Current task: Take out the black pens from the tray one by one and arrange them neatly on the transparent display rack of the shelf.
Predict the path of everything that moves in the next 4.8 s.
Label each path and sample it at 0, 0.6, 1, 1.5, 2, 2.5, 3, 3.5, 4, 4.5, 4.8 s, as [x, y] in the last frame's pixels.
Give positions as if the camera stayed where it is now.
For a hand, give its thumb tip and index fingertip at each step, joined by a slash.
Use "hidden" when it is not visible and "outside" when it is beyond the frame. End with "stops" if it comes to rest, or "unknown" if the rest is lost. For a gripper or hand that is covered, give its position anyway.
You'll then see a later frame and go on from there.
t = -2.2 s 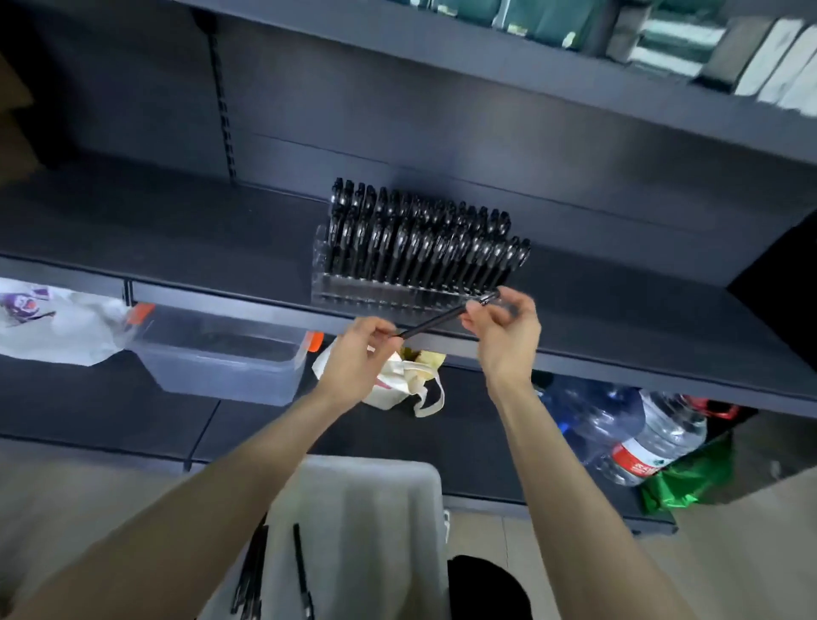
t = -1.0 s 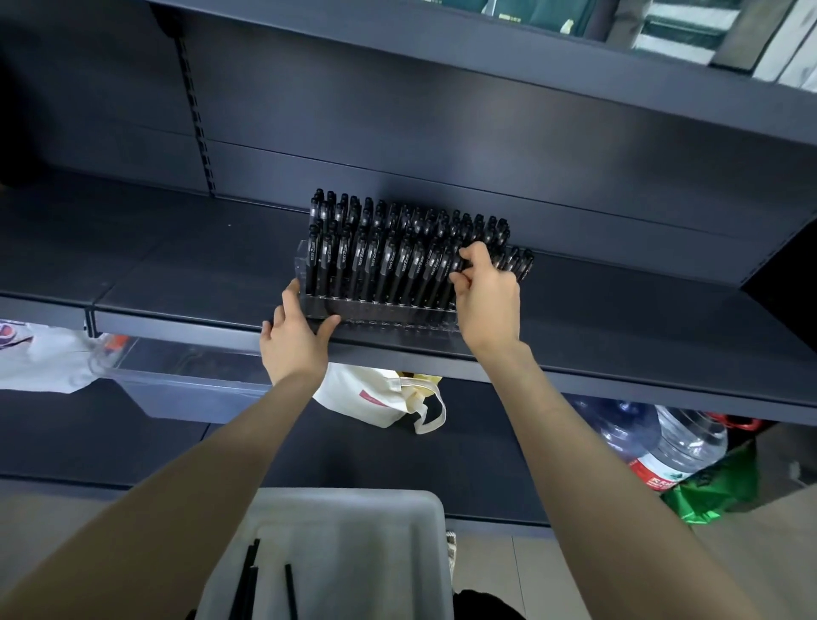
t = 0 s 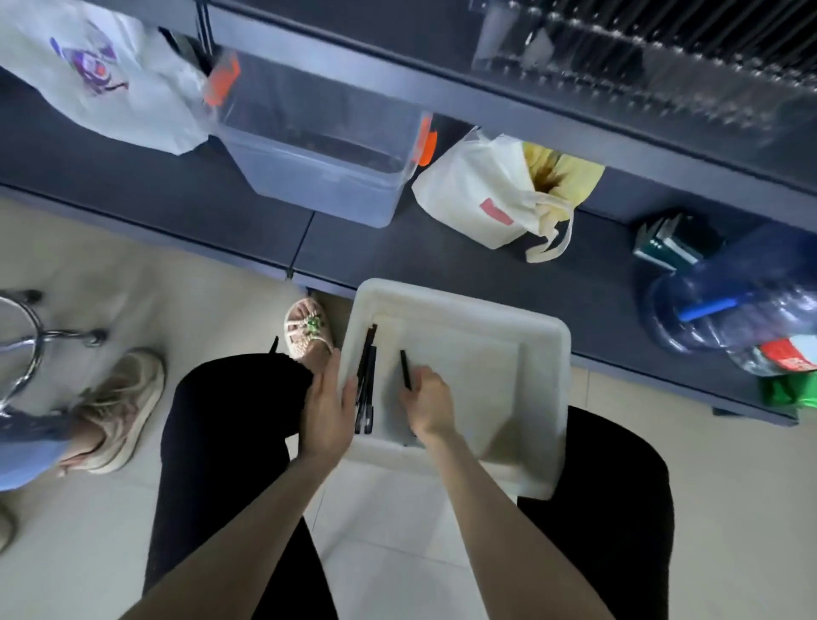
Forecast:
black pen: [406, 375] [409, 360] [544, 273] outside outside outside hidden hidden hidden hidden hidden
black pen: hidden hidden hidden hidden hidden hidden hidden [369, 391] [371, 381] [446, 322] [627, 225]
left hand: [354, 373]/[337, 348] [358, 367]/[338, 342] [472, 277]/[469, 275] [584, 73]/outside [535, 47]/outside [538, 58]/outside [404, 282]/[373, 251] [338, 378]/[340, 368] [336, 375]/[344, 375] [413, 290]/[414, 285] [557, 228]/[562, 234]
right hand: [407, 379]/[407, 377] [428, 373]/[419, 368] [558, 266]/[571, 259] outside outside outside [555, 241]/[556, 223] [377, 389]/[384, 387] [370, 395]/[363, 394] [463, 341]/[462, 327] [660, 218]/[705, 206]

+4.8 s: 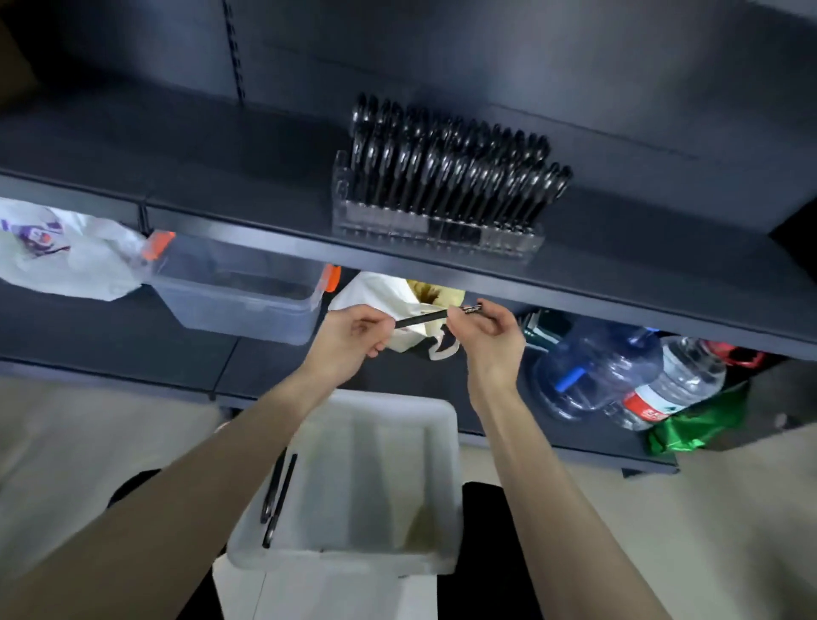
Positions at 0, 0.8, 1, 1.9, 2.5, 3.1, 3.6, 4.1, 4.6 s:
black pen: [429, 317] [538, 188] [531, 192] hidden hidden hidden hidden hidden hidden
black pen: [273, 486] [273, 486] [273, 486] [273, 486] [273, 486] [273, 486] [277, 469] [368, 384] [530, 233]
left hand: [390, 324]/[394, 327] [386, 221]/[328, 185] [374, 220]/[329, 190] [339, 294]/[310, 264] [259, 476]/[255, 458] [253, 474]/[261, 489] [256, 478]/[255, 467] [340, 377]/[341, 363] [424, 253]/[388, 225]
right hand: [450, 311]/[473, 301] [562, 167]/[578, 147] [549, 173]/[557, 152] [488, 244]/[493, 229] [312, 470]/[313, 469] [269, 496]/[265, 509] [268, 502]/[276, 508] [391, 397]/[390, 388] [559, 213]/[590, 196]

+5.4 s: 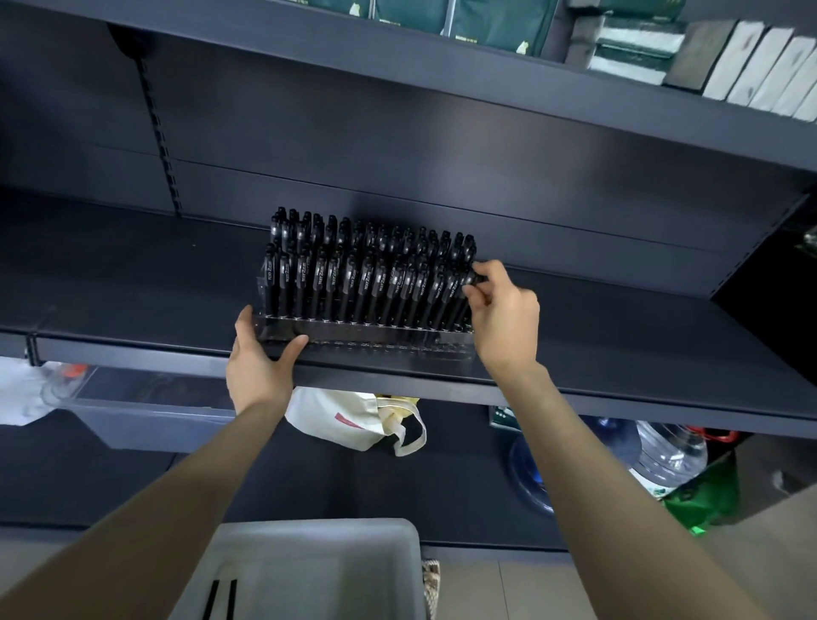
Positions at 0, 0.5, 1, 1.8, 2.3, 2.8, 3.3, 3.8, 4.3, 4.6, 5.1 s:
black pen: [231, 600] [231, 600] [231, 600] outside [252, 571] [391, 418] [493, 313] [484, 290] [472, 302] stops
left hand: [303, 332]/[245, 303] [302, 336]/[242, 306] [209, 521]/[185, 502] outside [205, 562]/[199, 544] [340, 427]/[341, 436] [331, 344]/[250, 312] [314, 328]/[250, 300] [311, 329]/[250, 300] [311, 329]/[251, 300] [297, 349]/[236, 315]
right hand: [472, 280]/[476, 267] [468, 295]/[471, 270] [350, 463]/[354, 447] outside [277, 602]/[282, 591] [420, 408]/[436, 397] [519, 289]/[530, 271] [507, 266]/[516, 249] [489, 279]/[493, 268] [486, 285]/[488, 270] [477, 312]/[483, 292]

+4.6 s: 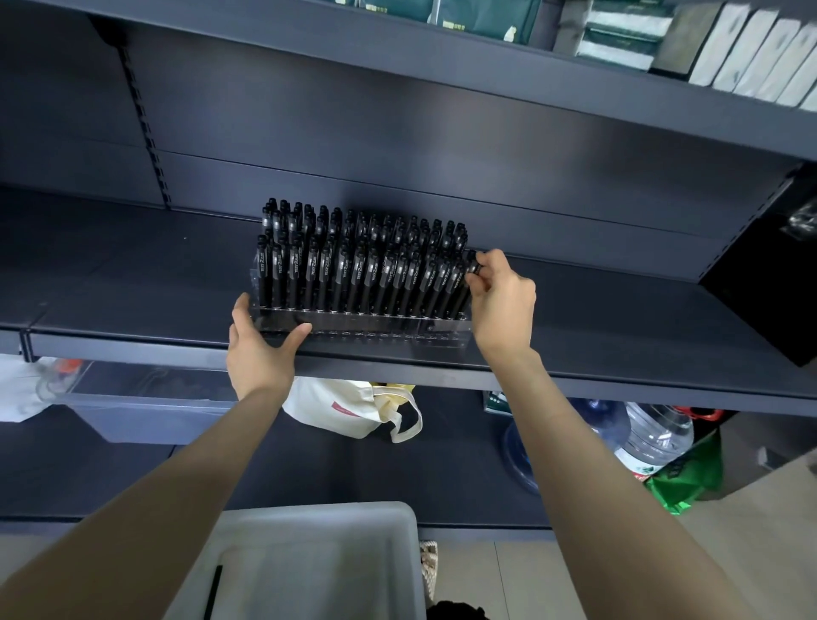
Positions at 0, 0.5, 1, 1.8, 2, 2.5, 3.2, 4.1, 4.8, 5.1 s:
black pen: [213, 592] [213, 592] [213, 592] outside outside [322, 462] [496, 296] [472, 288] stops
left hand: [306, 320]/[245, 292] [293, 340]/[230, 307] [190, 560]/[168, 553] outside outside [271, 455]/[273, 468] [329, 342]/[257, 309] [318, 324]/[247, 292] [313, 326]/[246, 295] [290, 325]/[246, 290]
right hand: [477, 273]/[479, 258] [469, 300]/[474, 280] [315, 508]/[318, 498] outside outside [350, 472]/[356, 456] [515, 280]/[531, 258] [489, 276]/[488, 251] [496, 285]/[493, 254] [481, 321]/[486, 299]

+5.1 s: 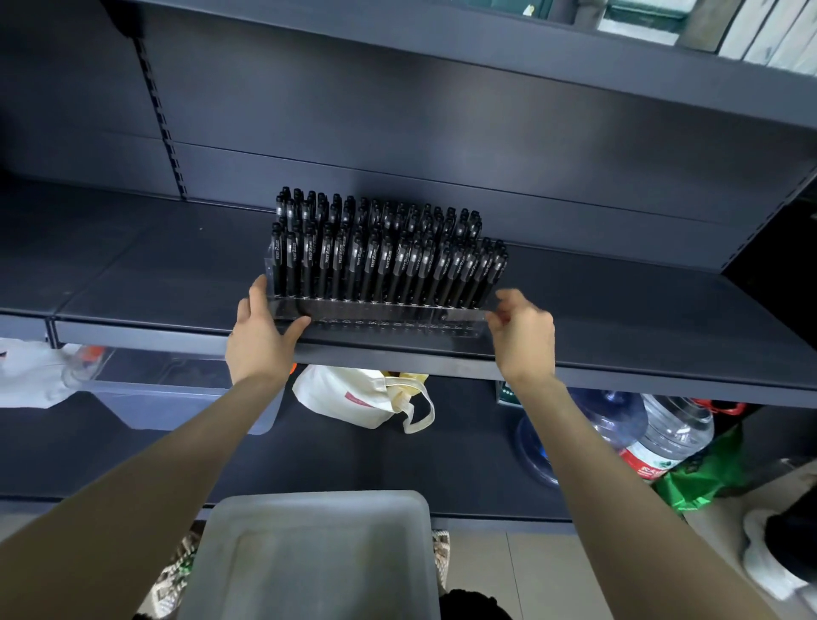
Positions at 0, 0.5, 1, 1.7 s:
left hand: [304, 313]/[260, 278] [286, 307]/[256, 281] [289, 294]/[260, 271] [286, 301]/[258, 260]
right hand: [496, 310]/[500, 288] [490, 314]/[476, 310] [489, 312]/[475, 307] [473, 308]/[471, 294]

